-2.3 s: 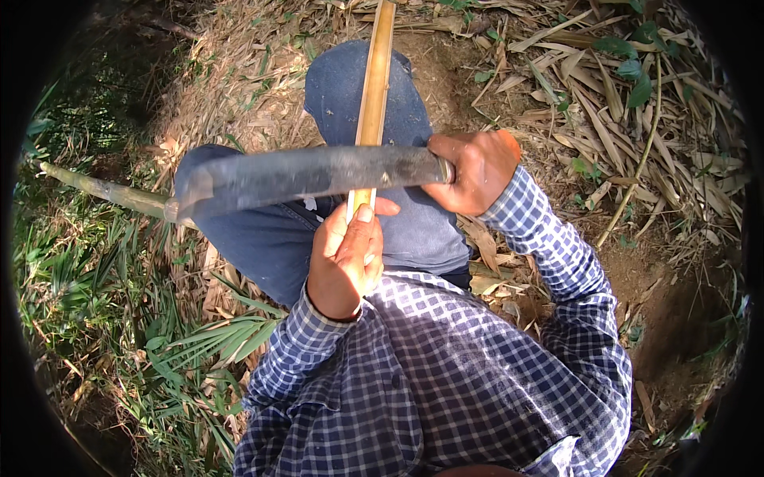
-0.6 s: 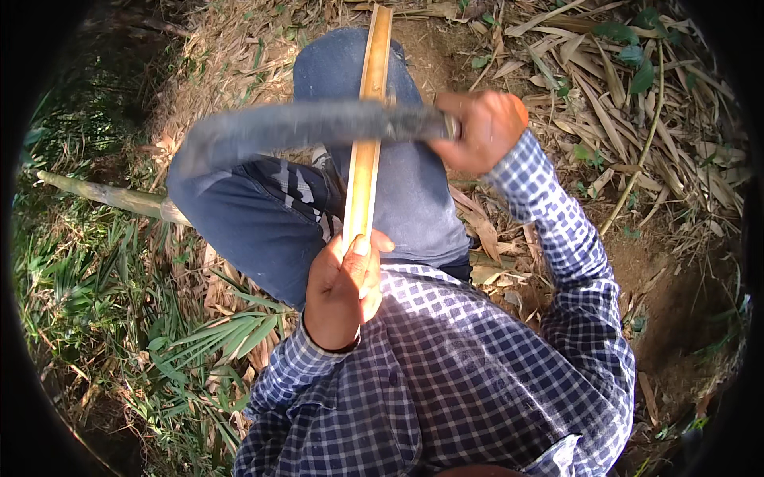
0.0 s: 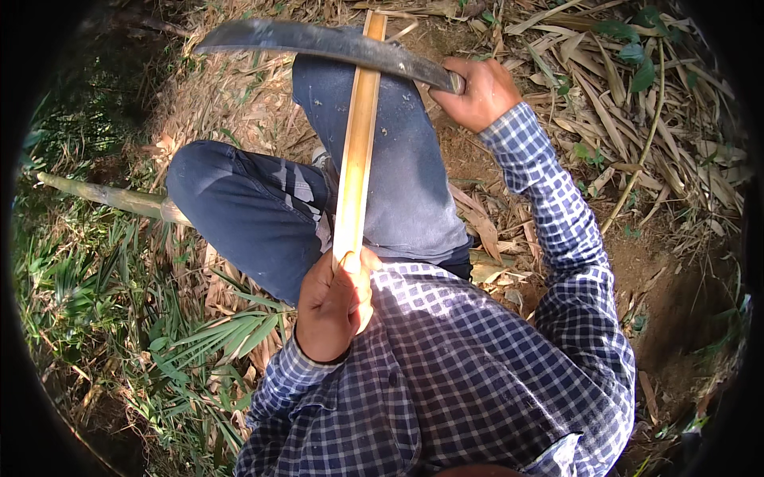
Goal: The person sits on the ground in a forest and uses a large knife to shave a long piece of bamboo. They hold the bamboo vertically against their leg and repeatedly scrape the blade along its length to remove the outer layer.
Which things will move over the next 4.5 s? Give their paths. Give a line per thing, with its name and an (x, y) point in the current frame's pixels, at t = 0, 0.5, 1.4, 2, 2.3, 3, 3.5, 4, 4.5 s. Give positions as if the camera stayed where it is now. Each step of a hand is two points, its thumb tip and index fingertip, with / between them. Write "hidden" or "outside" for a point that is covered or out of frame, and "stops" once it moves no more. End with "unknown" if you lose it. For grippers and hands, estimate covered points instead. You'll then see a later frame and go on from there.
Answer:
machete with orange handle: (356, 50) (344, 71) (350, 95) (344, 131) (339, 86) (343, 95) (442, 6) (361, 158) (385, 44)
split bamboo strip: (357, 155) (354, 154) (355, 139) (355, 155) (353, 147) (348, 152) (359, 159) (367, 118) (358, 126)
left hand: (345, 255)/(374, 264) (341, 259)/(369, 269) (350, 232)/(377, 238) (346, 244)/(375, 249) (342, 247)/(371, 250) (337, 260)/(365, 262) (335, 260)/(364, 264) (342, 186)/(373, 208) (330, 224)/(357, 245)
right hand: (427, 95)/(439, 85) (431, 87)/(437, 79) (434, 106)/(444, 96) (424, 118)/(434, 105) (427, 100)/(435, 90) (425, 84)/(428, 72) (454, 50)/(460, 47) (446, 153)/(461, 144) (455, 111)/(460, 100)

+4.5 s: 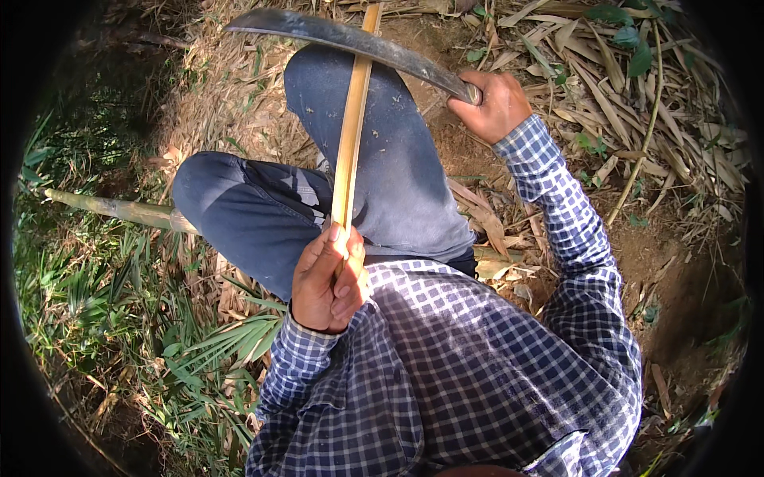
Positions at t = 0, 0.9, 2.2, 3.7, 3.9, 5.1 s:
machete with orange handle: (376, 48) (363, 175) (361, 51) outside outside outside
split bamboo strip: (351, 131) (337, 136) (337, 146) (335, 118) (339, 41) (345, 22)
left hand: (329, 228)/(356, 247) (327, 209)/(347, 198) (330, 239)/(339, 208) (340, 223)/(344, 194) (347, 173)/(318, 123) unknown
right hand: (450, 110)/(455, 98) (438, 163)/(452, 146) (449, 79)/(455, 73) (445, 42)/(439, 54) (400, 2)/(384, 6) outside

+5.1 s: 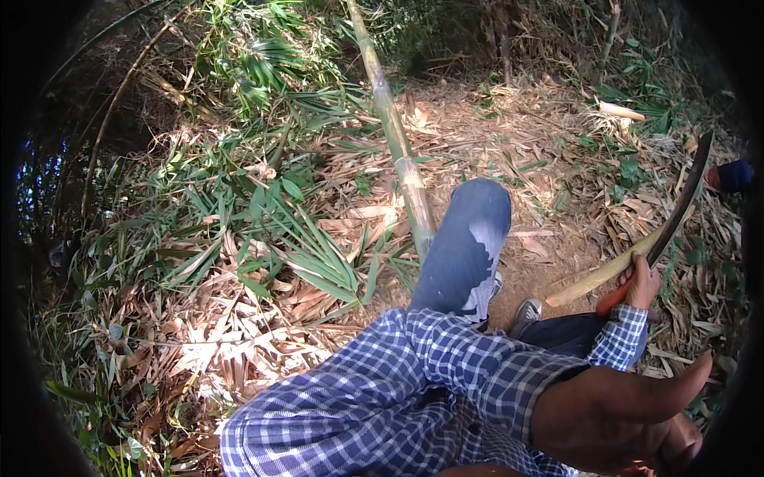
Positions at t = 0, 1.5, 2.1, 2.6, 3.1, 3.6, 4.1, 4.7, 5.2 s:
machete with orange handle: (679, 212) (673, 209) (672, 211) (671, 213) (670, 210) (689, 224) (667, 291) (553, 306) (600, 266)
split bamboo strip: (621, 265) (619, 263) (619, 262) (619, 262) (617, 261) (635, 256) (614, 299) (585, 295) (572, 286)
right hand: (638, 250)/(637, 258) (634, 250)/(632, 259) (634, 251)/(631, 259) (633, 251)/(631, 260) (632, 250)/(630, 258) (642, 256)/(638, 264) (615, 353)/(616, 349) (577, 351)/(585, 356) (601, 332)/(604, 336)

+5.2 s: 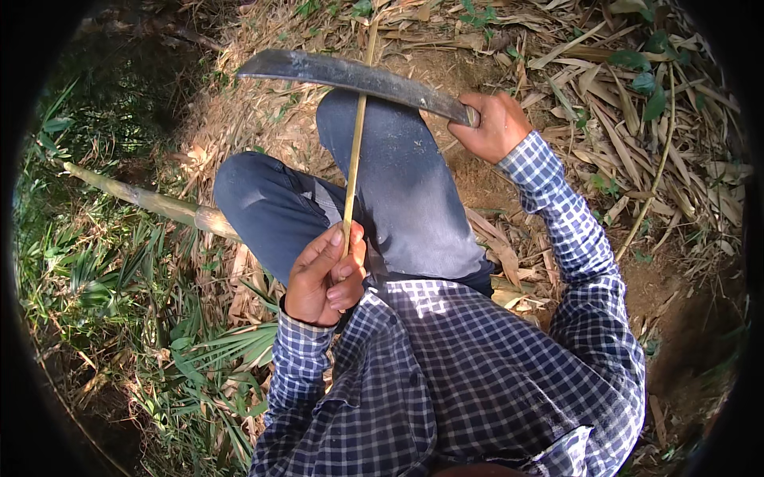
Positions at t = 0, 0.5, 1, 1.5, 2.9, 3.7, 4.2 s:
machete with orange handle: (376, 82) (367, 162) (375, 145) (375, 108) (402, 59) (387, 160) (403, 140)
split bamboo strip: (357, 143) (358, 133) (355, 168) (358, 152) (366, 151) (380, 122) (373, 158)
left hand: (332, 231)/(358, 230) (332, 233)/(361, 224) (331, 239)/(360, 236) (331, 245)/(360, 240) (342, 241)/(365, 236) (372, 208)/(377, 175) (371, 221)/(366, 183)
right hand: (457, 123)/(467, 120) (447, 175)/(447, 157) (448, 161)/(453, 146) (451, 137)/(455, 122) (464, 112)/(471, 111) (462, 184)/(473, 174) (472, 166)/(484, 156)

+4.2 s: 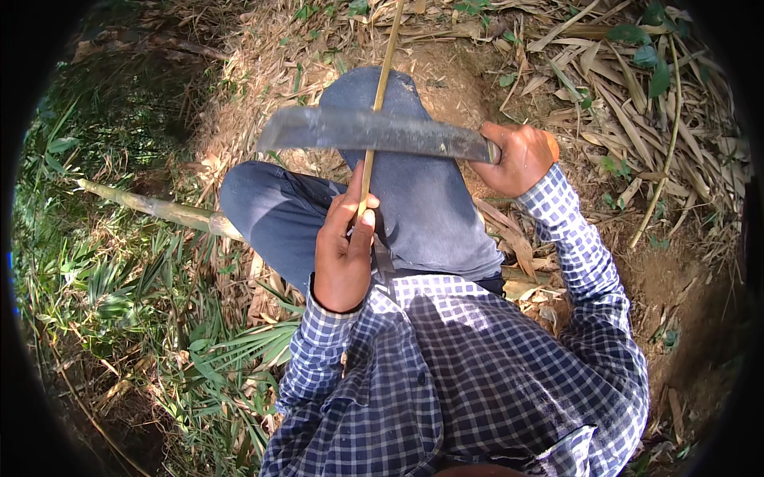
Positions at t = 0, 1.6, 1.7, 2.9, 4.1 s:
machete with orange handle: (400, 135) (397, 148) (396, 153) (399, 183) (424, 53)
split bamboo strip: (369, 155) (364, 122) (362, 123) (374, 146) (373, 160)
left hand: (371, 218)/(364, 181) (365, 226)/(357, 190) (364, 227)/(356, 192) (358, 248)/(353, 198) (367, 250)/(348, 204)
right hand: (471, 156)/(484, 145) (472, 173)/(483, 158) (471, 176)/(481, 160) (471, 175)/(478, 163) (487, 120)/(491, 114)

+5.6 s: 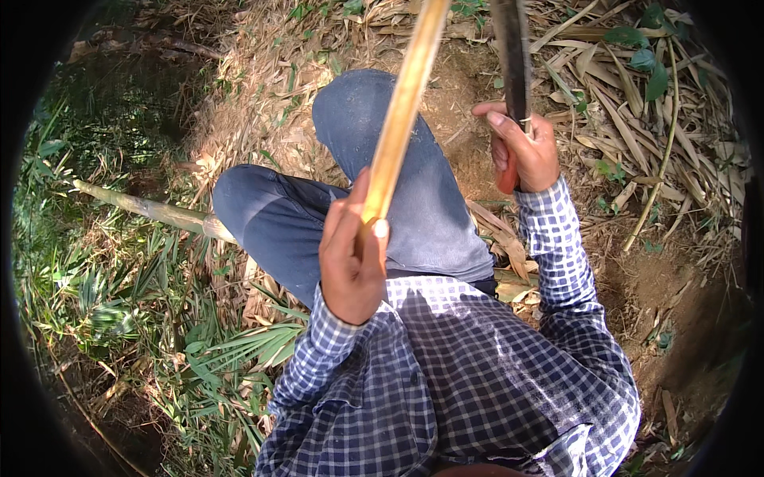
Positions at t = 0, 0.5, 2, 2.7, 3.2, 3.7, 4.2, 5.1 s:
machete with orange handle: (513, 60) (683, 106) (709, 142) (653, 68) (648, 28) (421, 41) outside (322, 76)
split bamboo strip: (399, 125) (599, 164) (615, 204) (576, 169) (554, 132) (390, 53) (292, 56) (328, 17)
left hand: (385, 221)/(370, 178) (437, 148)/(411, 100) (485, 193)/(471, 185) (355, 267)/(347, 237) (312, 148)/(301, 125) outside (226, 402)/(178, 347) (235, 373)/(188, 310)
right hand: (491, 116)/(481, 108) (612, 138)/(608, 132) (629, 187)/(631, 182) (582, 147)/(583, 136) (546, 122)/(548, 115) outside (271, 22)/(271, 34) outside

